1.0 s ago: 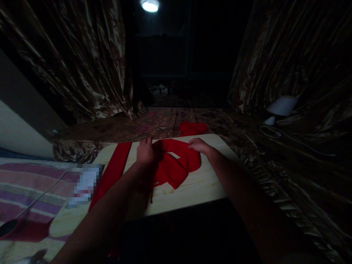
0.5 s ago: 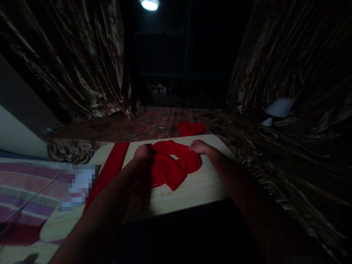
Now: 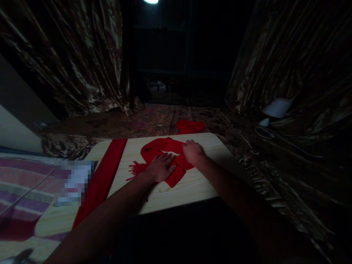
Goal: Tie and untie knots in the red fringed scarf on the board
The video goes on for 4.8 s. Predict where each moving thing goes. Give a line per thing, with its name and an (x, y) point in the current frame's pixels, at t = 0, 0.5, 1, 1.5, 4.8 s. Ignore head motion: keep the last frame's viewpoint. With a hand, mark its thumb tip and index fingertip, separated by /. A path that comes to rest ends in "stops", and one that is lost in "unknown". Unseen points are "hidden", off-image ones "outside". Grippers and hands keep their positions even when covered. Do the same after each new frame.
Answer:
red fringed scarf: (174, 163) (175, 164) (173, 164) (171, 162) (165, 167)
left hand: (176, 165)/(175, 156) (170, 157)/(168, 156) (165, 152)/(158, 148) (153, 149)/(156, 144) (165, 157)/(170, 157)
right hand: (187, 148)/(185, 147) (191, 144)/(188, 141) (188, 135)/(188, 136) (192, 141)/(190, 141) (175, 174)/(165, 169)

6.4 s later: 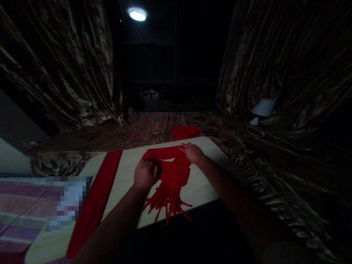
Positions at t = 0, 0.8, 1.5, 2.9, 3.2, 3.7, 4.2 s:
left hand: (157, 165)/(158, 163) (161, 162)/(158, 153) (158, 161)/(149, 154) (153, 149)/(151, 152) (155, 152)/(154, 153) (155, 152)/(150, 153) (153, 156)/(145, 163)
right hand: (185, 154)/(180, 149) (178, 158)/(180, 148) stops

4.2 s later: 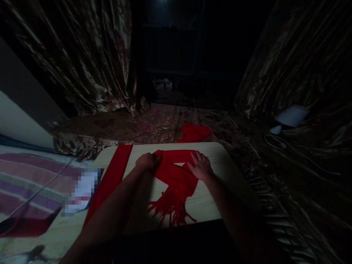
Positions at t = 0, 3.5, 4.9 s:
red fringed scarf: (178, 178) (192, 135) (195, 132)
left hand: (162, 157)/(153, 161) (187, 123)/(184, 121) (182, 147)/(177, 140)
right hand: (188, 163)/(192, 153) (207, 127)/(209, 126) (193, 145)/(197, 141)

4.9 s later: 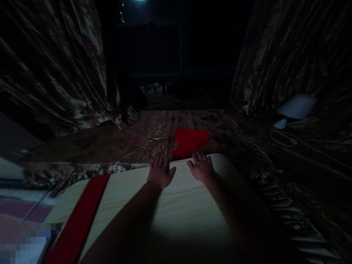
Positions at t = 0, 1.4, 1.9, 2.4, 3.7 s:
red fringed scarf: (84, 213) (84, 213) (89, 212) (109, 198) (156, 215)
left hand: (175, 168)/(168, 157) (161, 257)/(158, 230) (82, 246)/(76, 234) (92, 244)/(93, 231) unknown
right hand: (189, 162)/(194, 154) (180, 215)/(184, 198) (181, 215)/(184, 200) (182, 214)/(185, 200) (142, 243)/(147, 204)

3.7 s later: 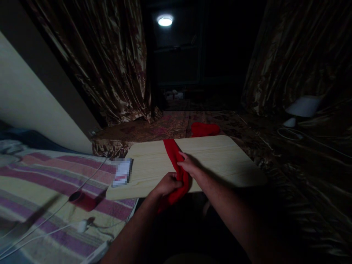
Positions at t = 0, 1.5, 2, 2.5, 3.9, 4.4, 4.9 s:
red fringed scarf: (179, 170) (171, 156) (187, 163) (193, 153) (172, 155) (164, 153) (168, 147)
right hand: (177, 164)/(178, 152) (212, 141)/(214, 129) unknown

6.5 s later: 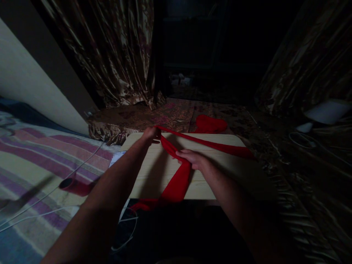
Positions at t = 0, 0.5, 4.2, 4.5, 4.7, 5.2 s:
red fringed scarf: (172, 147) (188, 141) (184, 165) (190, 167) (192, 168) (199, 157)
right hand: (174, 153)/(174, 157) (218, 147)/(216, 145) (225, 153)/(222, 141) unknown

